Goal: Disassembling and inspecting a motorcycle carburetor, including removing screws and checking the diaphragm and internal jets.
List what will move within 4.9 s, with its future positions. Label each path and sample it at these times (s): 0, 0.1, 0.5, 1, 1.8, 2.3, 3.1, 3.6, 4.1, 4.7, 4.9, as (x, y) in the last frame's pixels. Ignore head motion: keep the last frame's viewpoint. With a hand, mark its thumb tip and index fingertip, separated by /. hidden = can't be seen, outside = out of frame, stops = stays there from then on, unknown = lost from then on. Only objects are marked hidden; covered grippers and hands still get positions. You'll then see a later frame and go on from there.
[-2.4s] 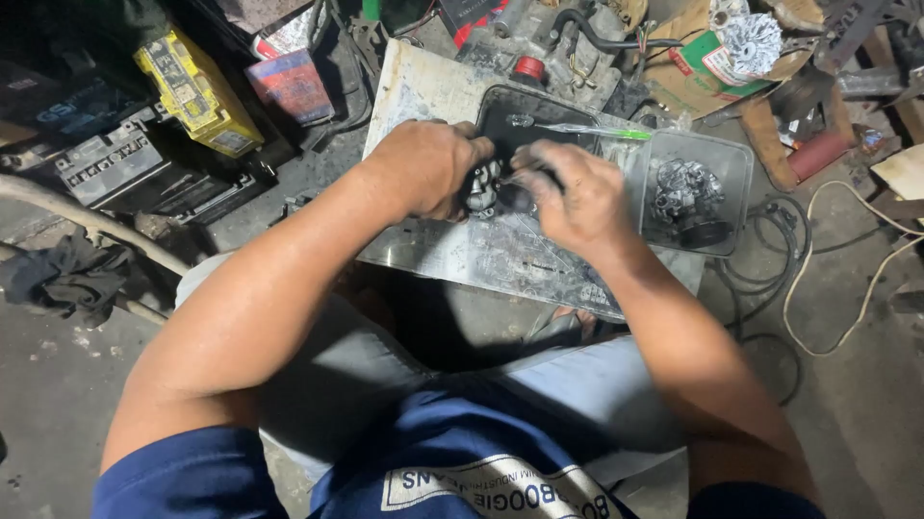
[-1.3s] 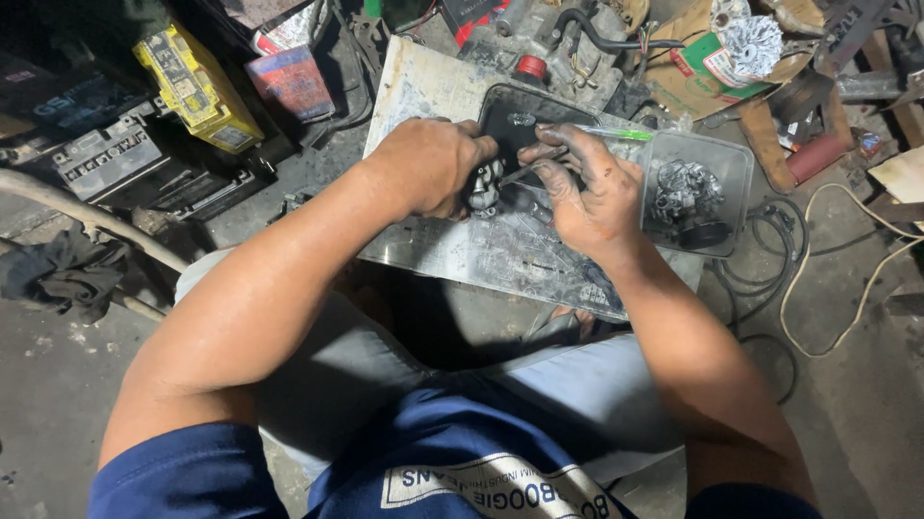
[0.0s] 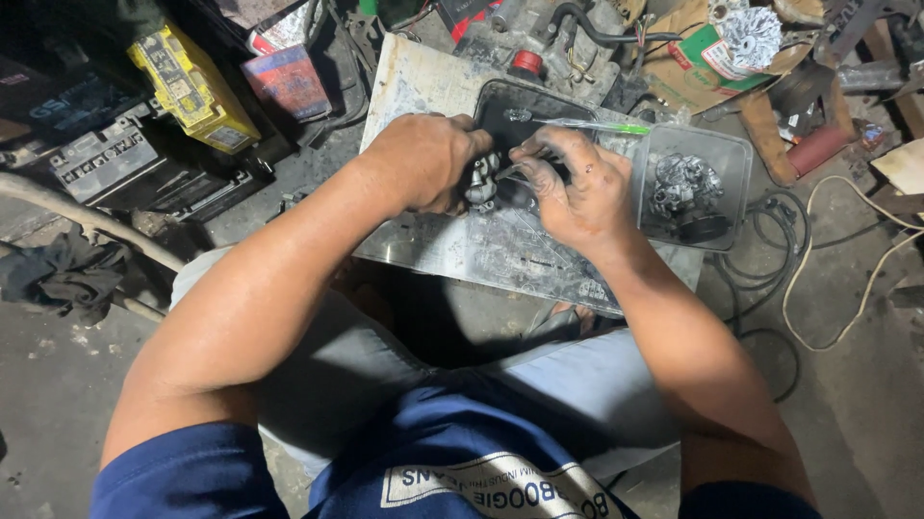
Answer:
right hand: (519, 158)/(531, 140) (517, 156)/(534, 140) (520, 150)/(544, 131) (539, 149)/(532, 121) (537, 149)/(540, 130) (533, 149)/(538, 127) (525, 154)/(531, 135) (518, 154)/(534, 135) (524, 149)/(526, 136) (521, 143)/(541, 133) (519, 144)/(538, 129)

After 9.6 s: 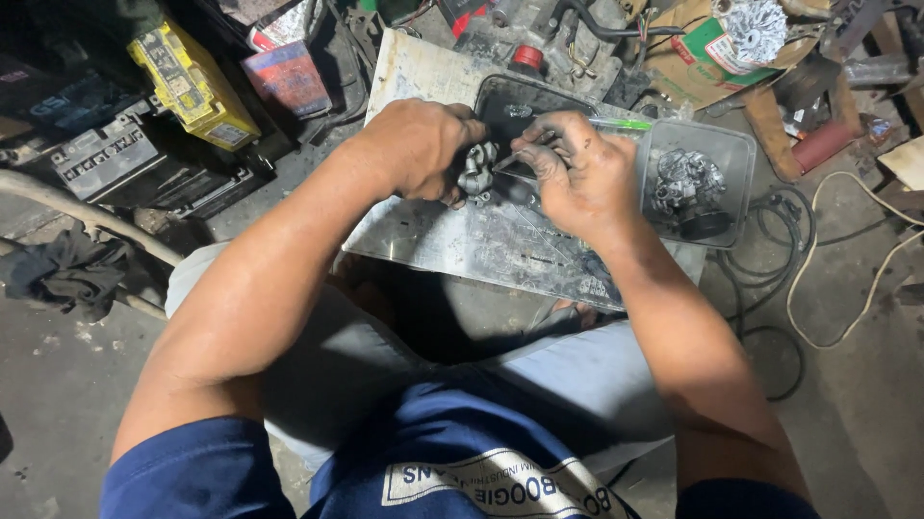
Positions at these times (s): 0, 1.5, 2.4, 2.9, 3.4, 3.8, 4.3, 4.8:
silver carburetor with black hose: (476, 170) (478, 172) (459, 162) (461, 158) (439, 155) (434, 113) (424, 106) (426, 109)
small metal hex key: (507, 161) (507, 162) (545, 183) hidden hidden hidden hidden hidden
left hand: (452, 194)/(480, 135) (452, 199)/(483, 138) (441, 194)/(464, 135) (445, 186)/(464, 129) (436, 180)/(438, 136) (436, 107)/(446, 66) (433, 71)/(436, 59) (433, 72)/(434, 33)
right hand: (520, 142)/(531, 136) (516, 142)/(533, 137) (548, 144)/(555, 137) (513, 188)/(512, 162) (491, 210)/(486, 187) (492, 219)/(485, 192) (496, 236)/(486, 211) (499, 233)/(491, 209)

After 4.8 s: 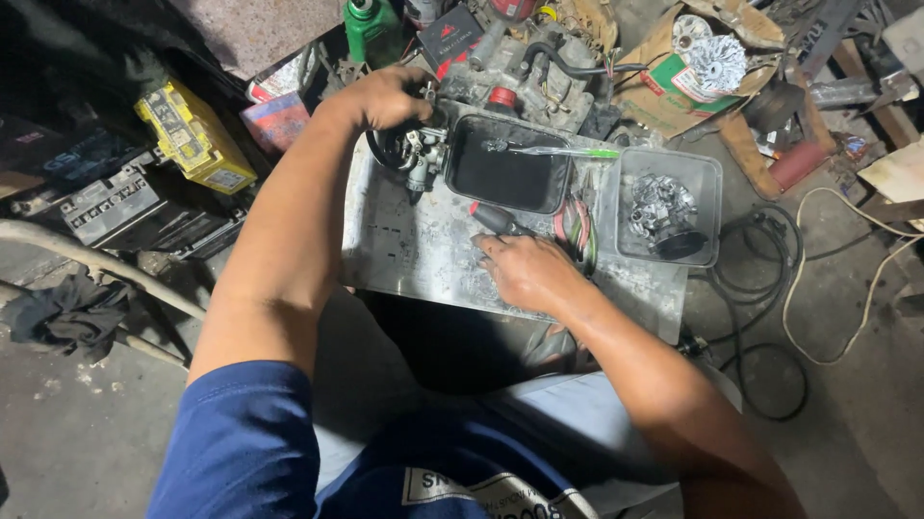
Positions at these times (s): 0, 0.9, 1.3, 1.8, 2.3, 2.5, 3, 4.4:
carburetor with round black cap: (666, 216) (666, 216) (666, 216) (666, 216) (666, 216) (666, 216) (657, 231) (627, 225)
left hand: (422, 115)/(422, 79) (472, 151)/(474, 92) (516, 230)/(516, 231) (535, 254)/(524, 257) (533, 244)/(529, 244) (551, 248)/(550, 245) (658, 243)/(684, 208) (648, 201)/(634, 178)
right hand: (490, 262)/(482, 240) (521, 251)/(521, 232) (562, 253)/(566, 233) (578, 257)/(576, 239) (580, 253)/(570, 235) (584, 259)/(583, 240) (677, 258)/(712, 242) (633, 253)/(707, 202)

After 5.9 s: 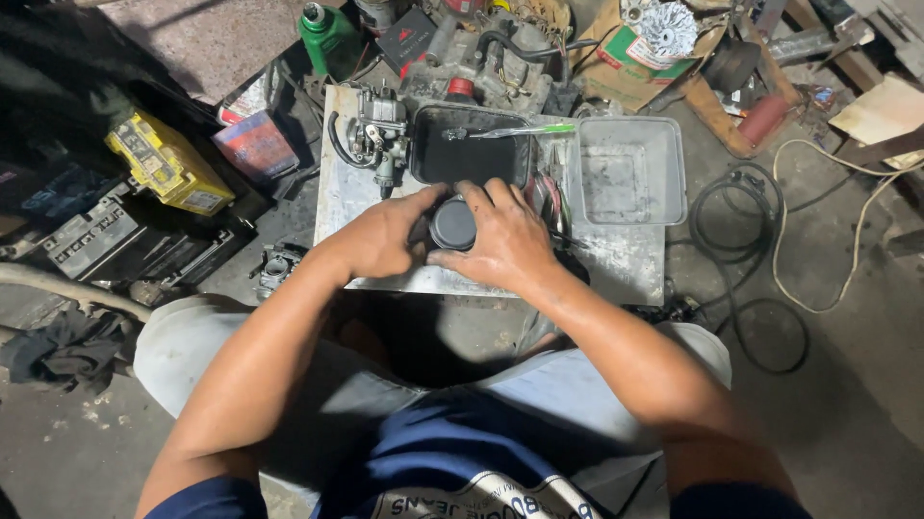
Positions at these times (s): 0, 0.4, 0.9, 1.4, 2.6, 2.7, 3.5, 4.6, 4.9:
carburetor with round black cap: (453, 225) (457, 225) (458, 220) (458, 222) (461, 229) (462, 231) (473, 233) (480, 233) (481, 235)
red and black screwdriver: hidden hidden hidden hidden hidden hidden (512, 180) (492, 167) (492, 169)
left hand: (417, 249)/(439, 188) (443, 277)/(449, 181) (461, 257)/(443, 178) (459, 256)/(446, 180) (455, 265)/(451, 189) (454, 267)/(452, 194) (463, 271)/(470, 210) stops
right hand: (438, 259)/(462, 189) (438, 266)/(463, 182) (530, 200)/(537, 181) (528, 223)/(524, 208) (503, 237)/(512, 215) (509, 236)/(518, 213) (507, 186)/(520, 175) (590, 117)/(588, 104) (573, 122)/(568, 114)

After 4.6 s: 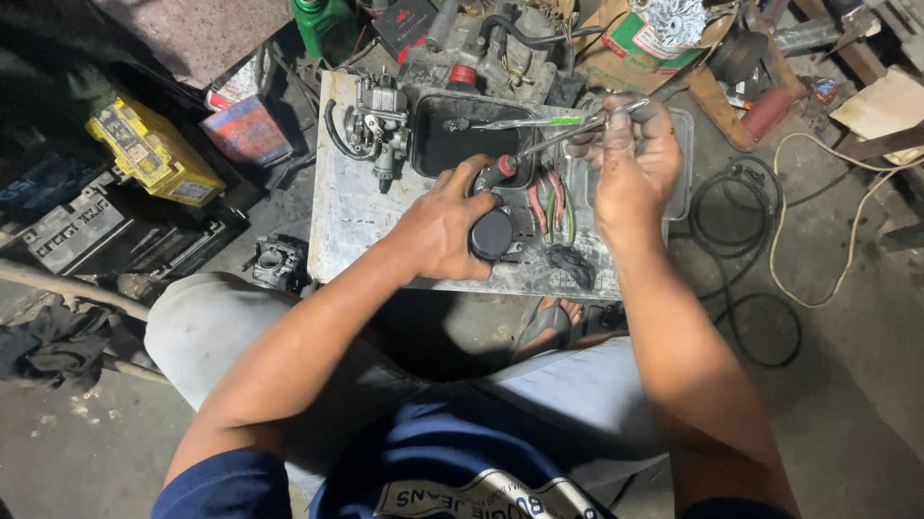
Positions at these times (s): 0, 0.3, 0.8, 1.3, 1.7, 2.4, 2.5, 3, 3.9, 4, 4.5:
carburetor with round black cap: (494, 231) (495, 232) (495, 230) (493, 230) (495, 230) (484, 218) (480, 213) (486, 211) (504, 222) stops
red and black screwdriver: (513, 163) (511, 166) (509, 166) (510, 165) (556, 139) (592, 112) (586, 97) (600, 140) (616, 132) stops
left hand: (477, 270)/(491, 201) (481, 266)/(492, 207) (482, 266)/(492, 205) (481, 268)/(492, 205) (486, 266)/(490, 205) (483, 253)/(481, 188) (481, 249)/(477, 181) (480, 250)/(480, 181) (491, 256)/(500, 186) stops
right hand: (617, 116)/(616, 102) (600, 120)/(594, 111) (572, 127)/(576, 126) (496, 180)/(501, 162) (539, 145)/(543, 132) (591, 162)/(603, 78) (594, 150)/(624, 76) (677, 104)/(627, 109) (699, 91)/(644, 73) (696, 95)/(641, 76) (692, 99)/(643, 74)

